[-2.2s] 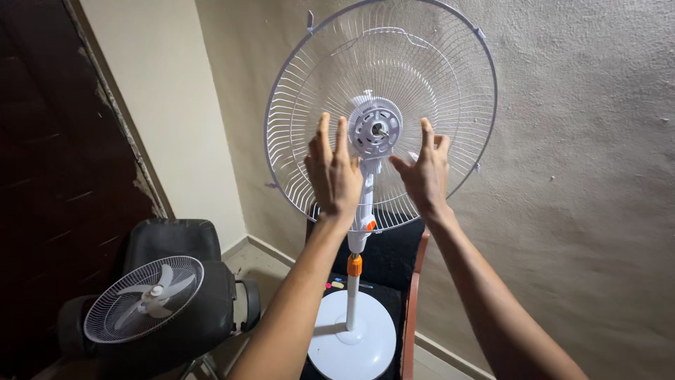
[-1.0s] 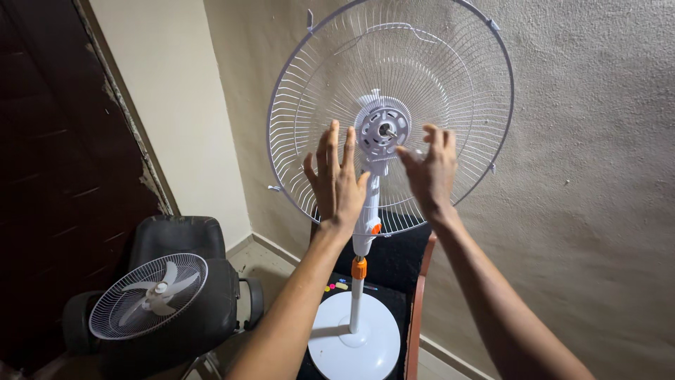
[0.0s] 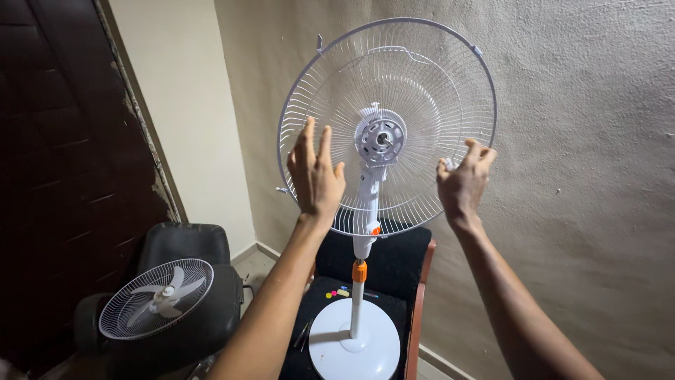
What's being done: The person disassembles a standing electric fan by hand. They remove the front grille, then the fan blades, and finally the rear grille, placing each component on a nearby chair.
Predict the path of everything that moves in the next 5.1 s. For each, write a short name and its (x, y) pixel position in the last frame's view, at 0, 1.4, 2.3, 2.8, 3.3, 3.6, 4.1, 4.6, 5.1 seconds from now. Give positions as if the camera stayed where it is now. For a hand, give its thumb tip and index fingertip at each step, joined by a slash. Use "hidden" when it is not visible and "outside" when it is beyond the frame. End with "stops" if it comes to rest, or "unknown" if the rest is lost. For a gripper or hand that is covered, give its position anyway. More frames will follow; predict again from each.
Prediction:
white wire rear fan grille: (384, 135) (395, 140) (368, 212) (332, 259) (319, 281) (289, 285) (231, 297) (194, 318) (187, 311)
small white plastic nut: (448, 163) (534, 164) (393, 236) hidden hidden hidden hidden hidden hidden
left hand: (342, 164)/(326, 127) (275, 157)/(274, 172) (235, 209)/(245, 226) (195, 272)/(205, 283) (185, 324)/(133, 299) (173, 337)/(140, 299) (179, 343)/(173, 317) (159, 368)/(139, 346) (152, 339)/(139, 327)
right hand: (445, 163)/(469, 143) (515, 157)/(522, 143) (375, 237)/(383, 206) (317, 287)/(329, 267) (294, 307)/(313, 302) (268, 314)/(285, 305) (220, 333)/(236, 307) (186, 351)/(204, 330) (175, 338)/(192, 323)

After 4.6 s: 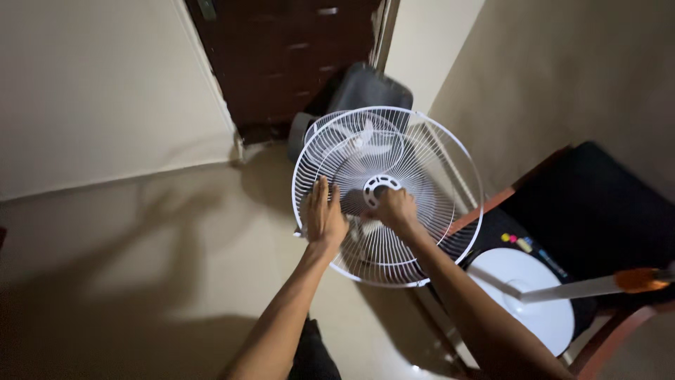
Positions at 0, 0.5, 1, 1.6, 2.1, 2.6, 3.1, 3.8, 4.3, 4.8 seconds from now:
white wire rear fan grille: (384, 193) (369, 178) (373, 163) (369, 156) (371, 158) (370, 159) (371, 162) (372, 161) (369, 158) (349, 137)
left hand: (342, 220)/(335, 190) (335, 185)/(327, 167) (342, 174)/(333, 155) (347, 168)/(339, 149) (351, 172)/(343, 154) (350, 173)/(346, 154) (352, 176)/(346, 155) (348, 174)/(348, 156) (354, 179)/(347, 158) (335, 106)/(355, 113)
right hand: (363, 217)/(382, 207) (350, 196)/(366, 190) (357, 182)/(370, 174) (355, 170)/(366, 165) (356, 173)/(369, 166) (358, 171)/(370, 164) (360, 174)/(369, 165) (364, 168)/(364, 165) (362, 162)/(368, 148) (403, 119)/(385, 122)

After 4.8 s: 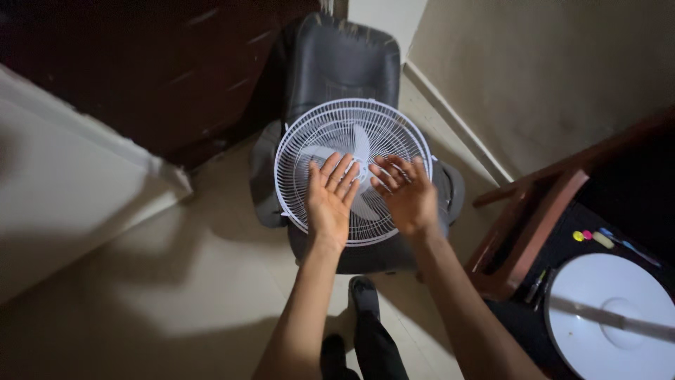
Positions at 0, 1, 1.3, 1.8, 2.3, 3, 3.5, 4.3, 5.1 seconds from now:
white fan stand with motor: (628, 325) (628, 325) (628, 325) (628, 325) outside outside outside (664, 203) (660, 205)
left hand: (311, 163)/(339, 152) outside outside unknown
right hand: (420, 156)/(390, 158) outside outside unknown

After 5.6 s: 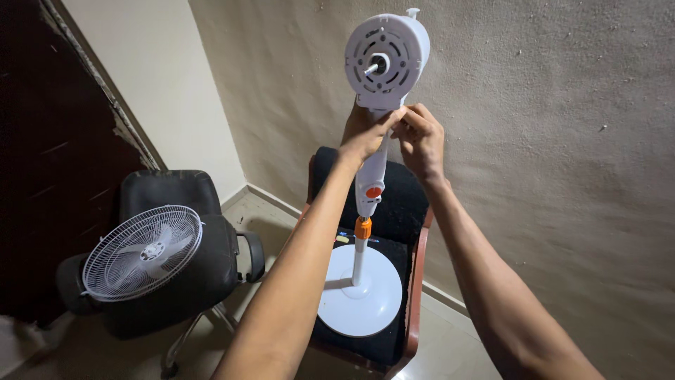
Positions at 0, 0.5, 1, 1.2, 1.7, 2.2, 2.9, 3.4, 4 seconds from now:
left hand: (404, 110)/(382, 92) (397, 155)/(372, 129) (385, 187)/(367, 165) (372, 187)/(366, 167) (386, 142)/(377, 109) (416, 121)/(394, 98) (404, 116)/(391, 102) (414, 118)/(401, 114) (407, 113)/(393, 104)
right hand: (397, 123)/(394, 113) (390, 132)/(389, 116) (362, 170)/(375, 136) (364, 173)/(371, 152) (407, 121)/(391, 111) (399, 124)/(391, 117) (398, 121)/(398, 111) (400, 122)/(399, 130) (396, 121)/(389, 127)

